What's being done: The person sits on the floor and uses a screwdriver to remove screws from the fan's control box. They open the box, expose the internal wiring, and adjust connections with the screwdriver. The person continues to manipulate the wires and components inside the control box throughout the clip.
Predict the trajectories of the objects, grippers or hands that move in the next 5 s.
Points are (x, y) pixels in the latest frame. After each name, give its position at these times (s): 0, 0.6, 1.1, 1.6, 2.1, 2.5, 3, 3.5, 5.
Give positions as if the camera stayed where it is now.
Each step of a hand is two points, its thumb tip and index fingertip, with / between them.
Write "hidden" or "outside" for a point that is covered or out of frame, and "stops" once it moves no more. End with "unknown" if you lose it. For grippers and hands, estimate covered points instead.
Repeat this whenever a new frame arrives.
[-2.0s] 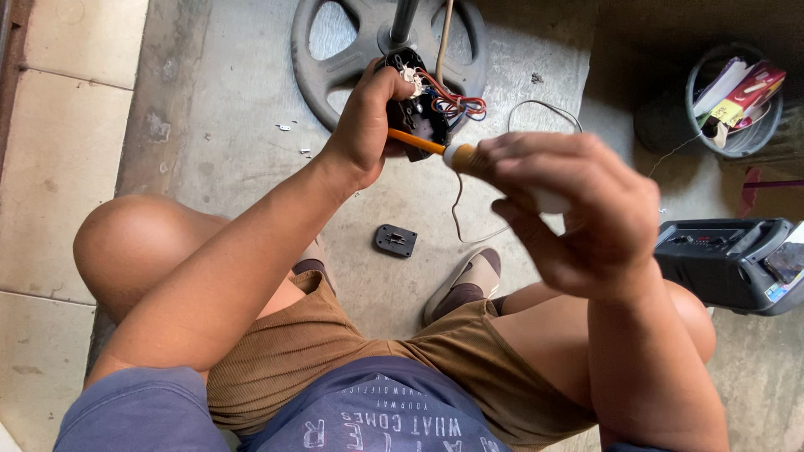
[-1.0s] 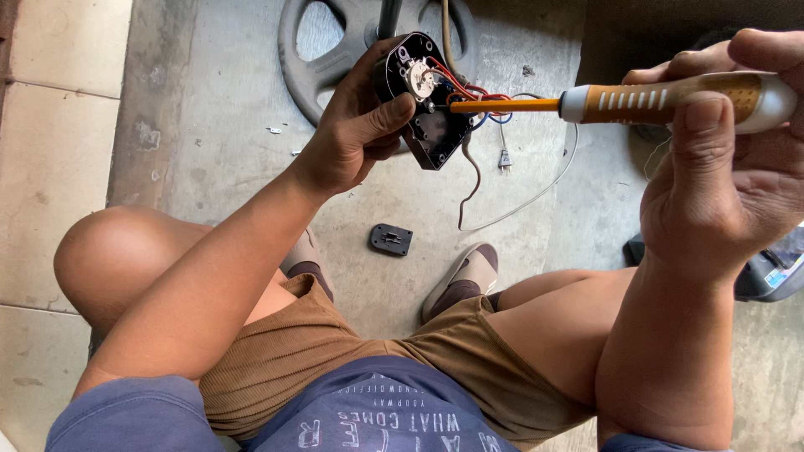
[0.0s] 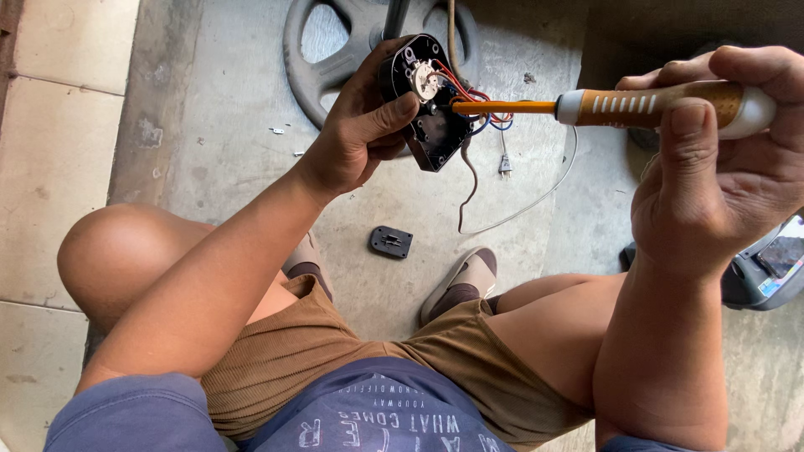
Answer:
orange and white screwdriver: (601, 108) (573, 106) (530, 113) (526, 112) (537, 105) (540, 107) (545, 84) (556, 88) (571, 63)
black fan control box with wires: (426, 103) (407, 95) (388, 95) (382, 93) (390, 94) (393, 95) (390, 87) (397, 85) (401, 61)
left hand: (411, 97)/(426, 45) (398, 88)/(412, 40) (358, 59)/(391, 81) (354, 57)/(391, 71) (364, 65)/(399, 67) (367, 61)/(402, 41) (359, 58)/(392, 37) (369, 55)/(399, 25) (372, 35)/outside
right hand: (681, 122)/(688, 92) (661, 108)/(657, 84) (576, 118)/(592, 97) (570, 117)/(600, 83) (591, 123)/(655, 74) (600, 124)/(666, 70) (635, 119)/(702, 28) (646, 95)/(722, 4) (673, 74)/(738, 3)

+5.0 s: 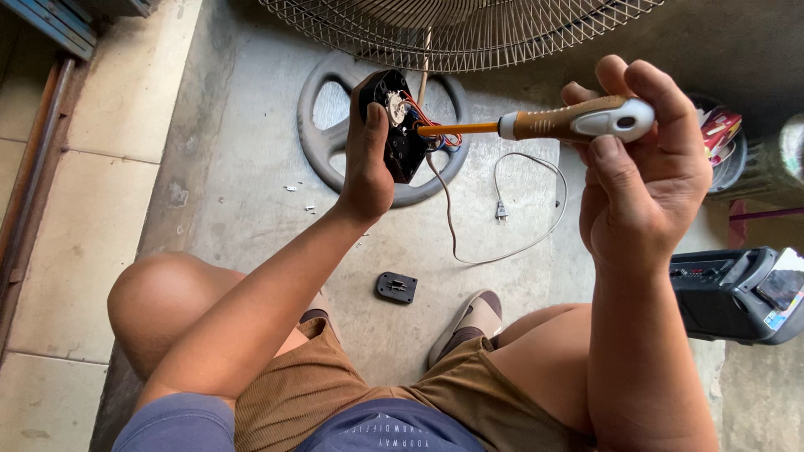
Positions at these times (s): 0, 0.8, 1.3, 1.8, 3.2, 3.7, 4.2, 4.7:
orange and white screwdriver: (528, 124) (528, 133) (530, 128) (531, 121) (532, 121) (530, 136) (484, 165) (455, 196)
black fan control box with wires: (397, 127) (405, 130) (398, 124) (400, 125) (407, 124) (409, 125) (413, 132) (414, 139)
left hand: (374, 109)/(396, 79) (382, 107)/(407, 88) (376, 103)/(403, 89) (373, 103)/(402, 91) (375, 91)/(409, 92) (378, 84)/(417, 104) (388, 94)/(417, 115) (384, 103)/(417, 117)
right hand: (603, 130)/(641, 80) (602, 150)/(641, 93) (591, 134)/(627, 77) (585, 130)/(628, 84) (619, 120)/(627, 89) (621, 127)/(624, 96) (540, 181)/(559, 136) (487, 224)/(504, 194)

